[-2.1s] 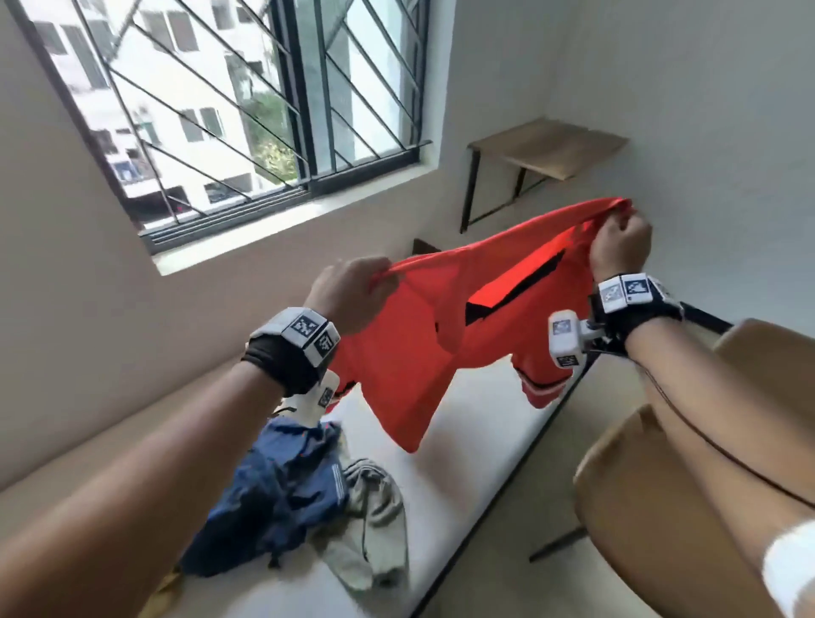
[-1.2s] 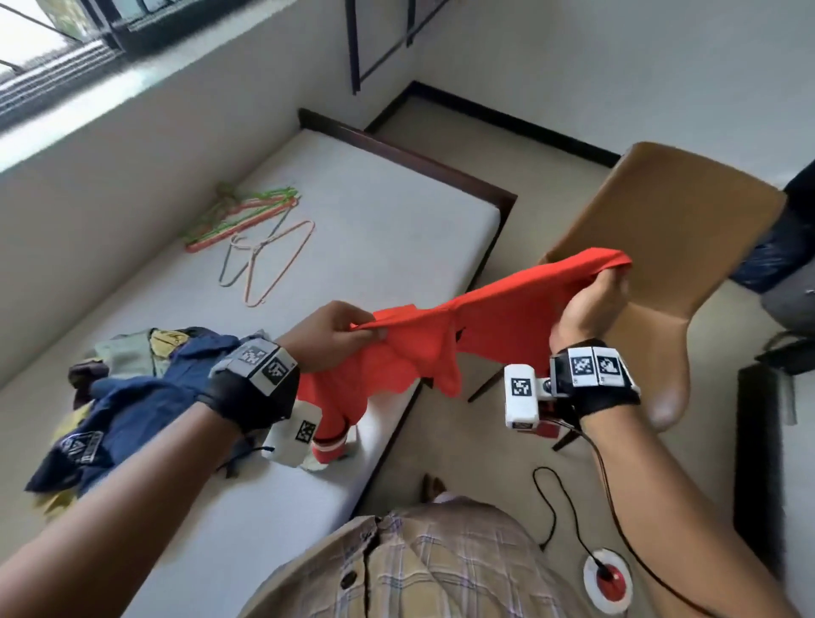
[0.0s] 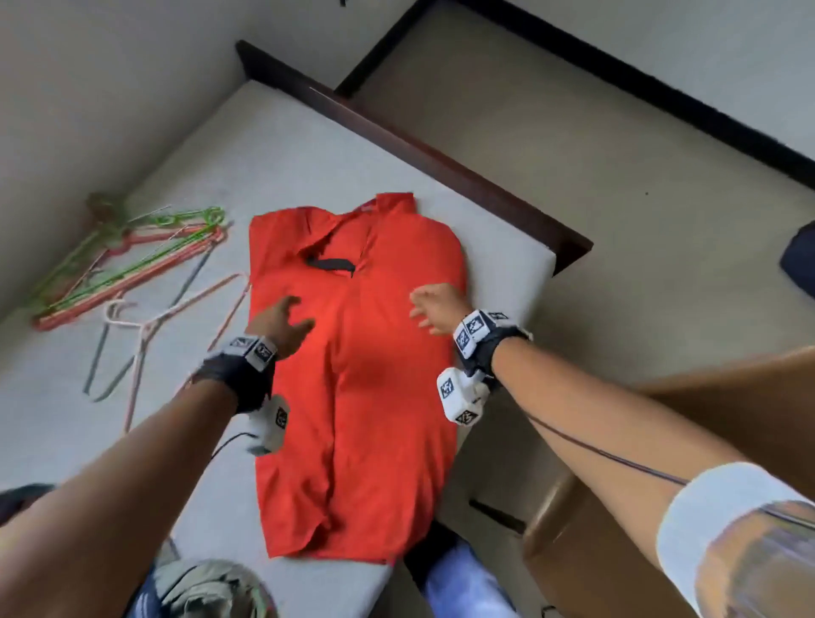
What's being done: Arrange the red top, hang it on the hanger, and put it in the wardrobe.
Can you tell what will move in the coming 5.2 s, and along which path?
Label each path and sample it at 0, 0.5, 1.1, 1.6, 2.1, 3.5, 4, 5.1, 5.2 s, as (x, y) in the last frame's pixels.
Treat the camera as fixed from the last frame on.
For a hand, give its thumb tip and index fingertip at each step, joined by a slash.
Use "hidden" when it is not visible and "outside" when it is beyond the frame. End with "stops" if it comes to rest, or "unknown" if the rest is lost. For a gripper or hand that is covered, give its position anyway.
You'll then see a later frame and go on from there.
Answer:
red polo shirt: (357, 376) (351, 366) (343, 387) (341, 397) (342, 401) (350, 368) (346, 347) (357, 369) (357, 369)
left hand: (311, 322)/(295, 303) (296, 500)/(253, 473) (183, 524)/(183, 520) (241, 546)/(246, 515) (236, 553)/(241, 536) (436, 299)/(403, 277) (436, 330)/(420, 291) (363, 333)/(356, 320) (322, 335)/(312, 324)
right hand: (408, 297)/(403, 299) (360, 524)/(363, 495) (362, 540)/(352, 523) (379, 560)/(377, 529) (436, 585)/(415, 570) (471, 300)/(475, 289) (538, 298)/(539, 296) (400, 321)/(393, 307) (370, 323)/(359, 308)

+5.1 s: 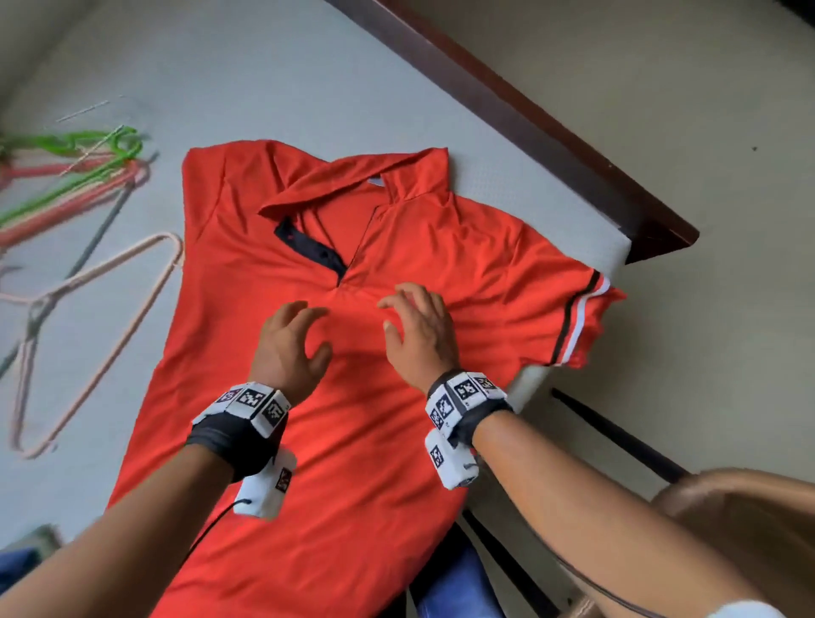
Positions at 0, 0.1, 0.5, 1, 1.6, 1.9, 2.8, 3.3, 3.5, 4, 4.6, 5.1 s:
red polo shirt: (337, 382) (337, 382) (308, 375) (347, 404) (329, 416) (315, 410) (301, 378) (327, 359) (324, 356) (322, 380) stops
pale pink plastic hanger: (79, 325) (79, 325) (79, 325) (79, 325) (79, 325) (79, 325) (79, 325) (79, 325) (79, 325) (97, 358) (72, 418) (175, 364)
left hand: (331, 347)/(328, 320) (271, 345)/(264, 321) (208, 329)/(178, 301) (268, 387)/(286, 351) (256, 324)/(256, 296) (250, 305)/(267, 266) (195, 303)/(186, 279) (294, 311)/(293, 258) (292, 309)/(288, 264) (131, 382)/(121, 380) (86, 463)/(84, 464) (157, 451)/(169, 440)
right hand: (389, 329)/(381, 309) (346, 329)/(331, 306) (301, 267)/(245, 234) (394, 312)/(392, 301) (255, 270)/(270, 267) (264, 269)/(279, 271) (339, 240)/(322, 198) (389, 152)/(377, 121) (344, 229)/(337, 195) (295, 323)/(298, 293) (149, 380)/(164, 331) (248, 366)/(257, 347)

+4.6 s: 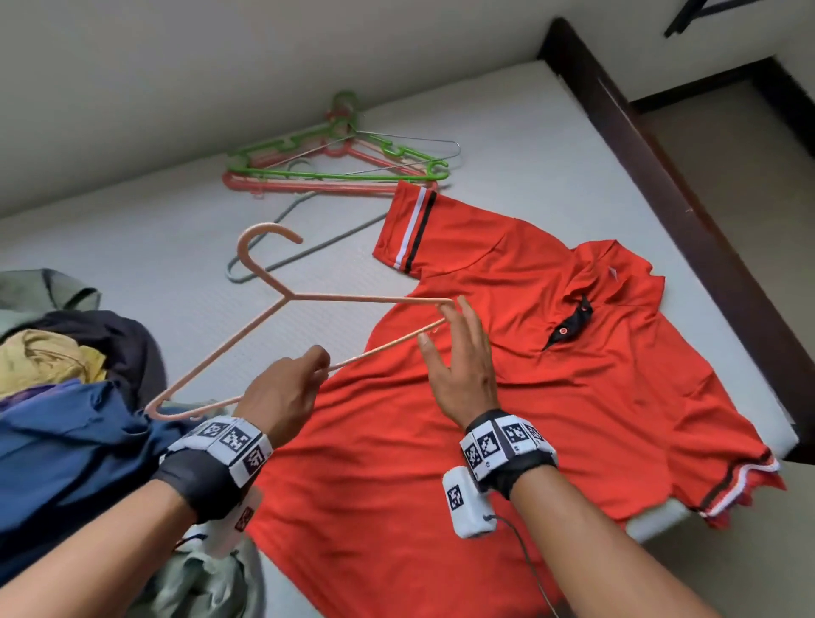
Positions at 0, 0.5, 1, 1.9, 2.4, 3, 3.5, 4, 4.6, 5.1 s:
red polo shirt: (490, 408) (490, 408) (490, 408) (490, 408) (490, 408) (500, 385) (514, 376) (522, 386) (528, 394) (530, 388)
pale pink plastic hanger: (299, 331) (416, 334) (592, 377) (662, 389) (791, 302) (690, 383) (681, 368) (687, 334) (606, 297) (588, 297)
left hand: (324, 371)/(321, 372) (413, 393)/(416, 390) (496, 369)/(497, 351) (550, 382)/(545, 379) (678, 426)/(687, 417) (565, 341)/(555, 320) (580, 301)/(567, 297) (582, 294)/(564, 293) (590, 333)/(588, 325) (612, 338)/(602, 326)
right hand: (423, 337)/(438, 307) (503, 366)/(505, 356) (647, 408)/(645, 417) (587, 375)/(585, 370) (747, 363)/(731, 347) (760, 464)/(739, 442) (761, 435)/(744, 413) (782, 394)/(766, 371) (669, 322)/(654, 310) (619, 298)/(607, 304)

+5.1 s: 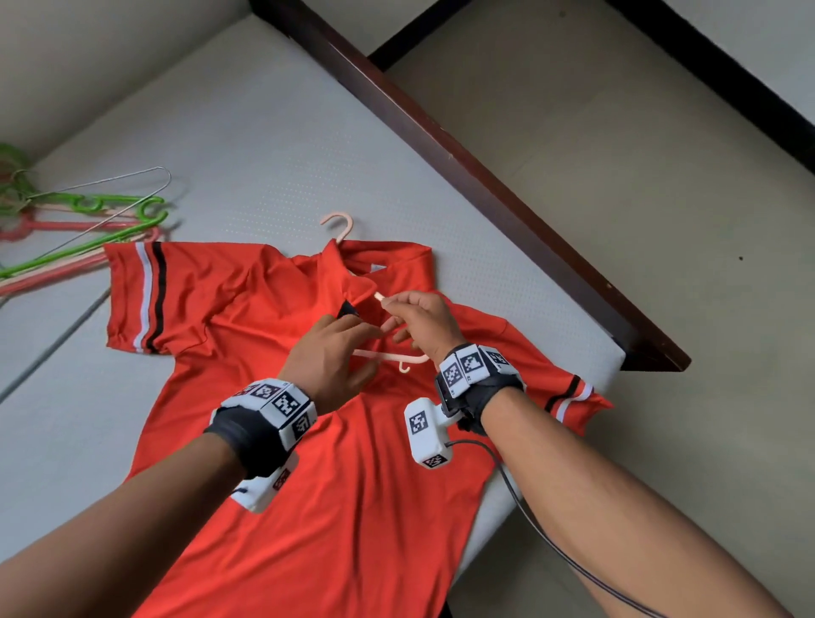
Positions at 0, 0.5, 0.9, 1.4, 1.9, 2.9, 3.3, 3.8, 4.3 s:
red polo shirt: (331, 433) (326, 419) (325, 416) (331, 417) (336, 425) (298, 477) (298, 483) (306, 479) (306, 484)
pale pink plastic hanger: (363, 306) (365, 299) (363, 291) (355, 295) (363, 288) (355, 299) stops
left hand: (378, 360)/(378, 340) (380, 343)/(381, 337) (379, 334)/(384, 332) (376, 341)/(372, 347) (378, 346)/(384, 343) (305, 498)/(291, 491) (301, 422)/(309, 414) (318, 418)/(318, 409) (320, 410)/(323, 414)
right hand: (388, 300)/(384, 308) (409, 304)/(389, 285) (385, 335)/(382, 331) (449, 363)/(444, 349) (406, 369)/(396, 321) (365, 387)/(376, 352) (310, 415)/(330, 412) (324, 418)/(332, 420) (328, 416)/(327, 424)

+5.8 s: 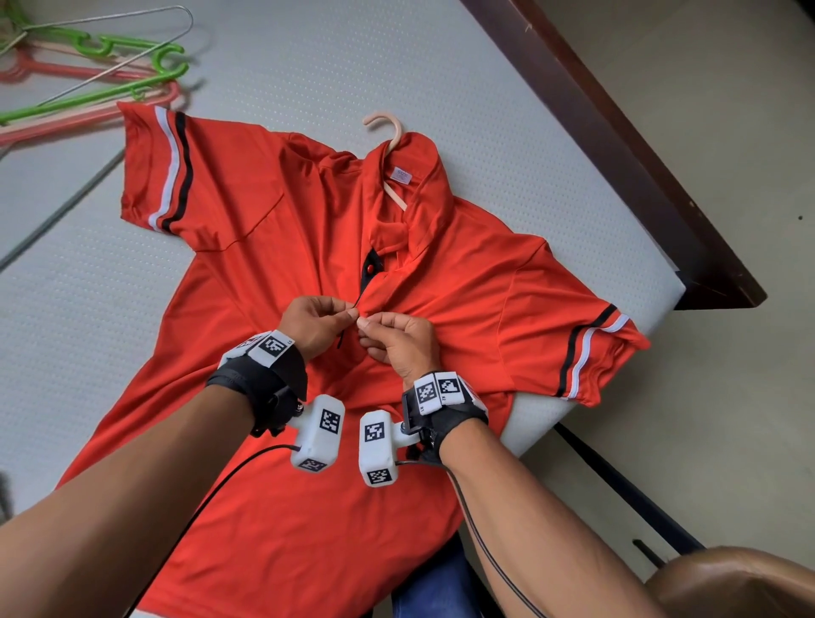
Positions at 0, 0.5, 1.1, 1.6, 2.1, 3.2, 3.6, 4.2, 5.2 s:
red polo shirt: (337, 382) (342, 386) (337, 378) (346, 378) stops
left hand: (355, 312)/(356, 316) (361, 333)/(355, 329) (374, 287)/(380, 278) (377, 285)/(378, 289) (387, 285)/(387, 288) (391, 283)/(393, 290) (383, 284)/(386, 290) (385, 287)/(389, 286) (384, 287)/(386, 296)
right hand: (359, 321)/(361, 325) (371, 290)/(380, 293) (377, 310)/(384, 308) (395, 301)/(395, 299) (392, 297)/(393, 294) (388, 298)/(393, 297) (390, 296)/(390, 297) stops

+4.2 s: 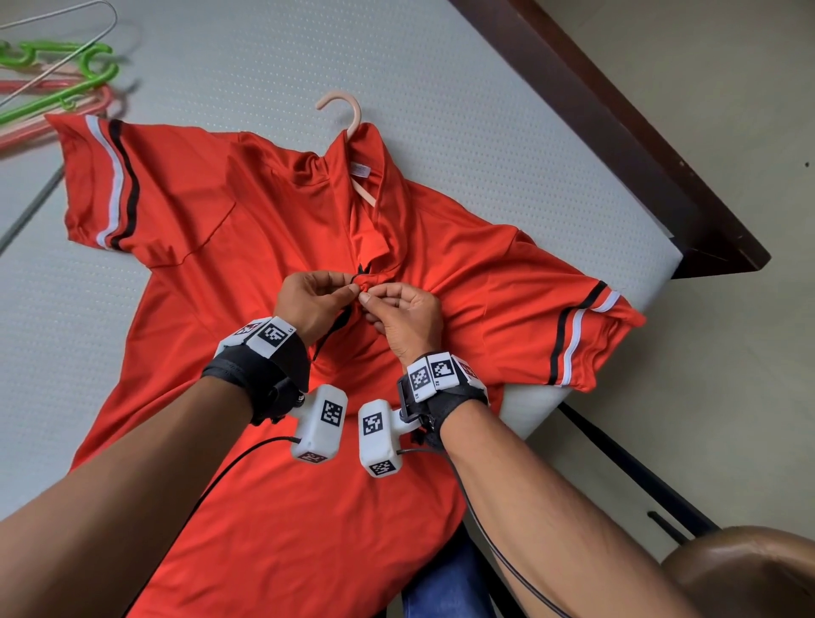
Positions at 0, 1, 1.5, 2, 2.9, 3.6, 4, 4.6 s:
red polo shirt: (325, 376) (327, 380) (336, 375) (341, 348) (350, 355) (346, 350) stops
left hand: (357, 286)/(361, 285) (357, 286)/(359, 296) (353, 245)/(353, 247) (369, 268)/(334, 237) (379, 262)/(386, 247) (388, 261)/(394, 264) stops
right hand: (363, 296)/(367, 296) (370, 295)/(366, 299) (424, 256)/(424, 218) (516, 191)/(507, 152) (396, 260)/(402, 264) (398, 264)/(394, 263) (393, 274)/(397, 268) (393, 278)/(396, 274)

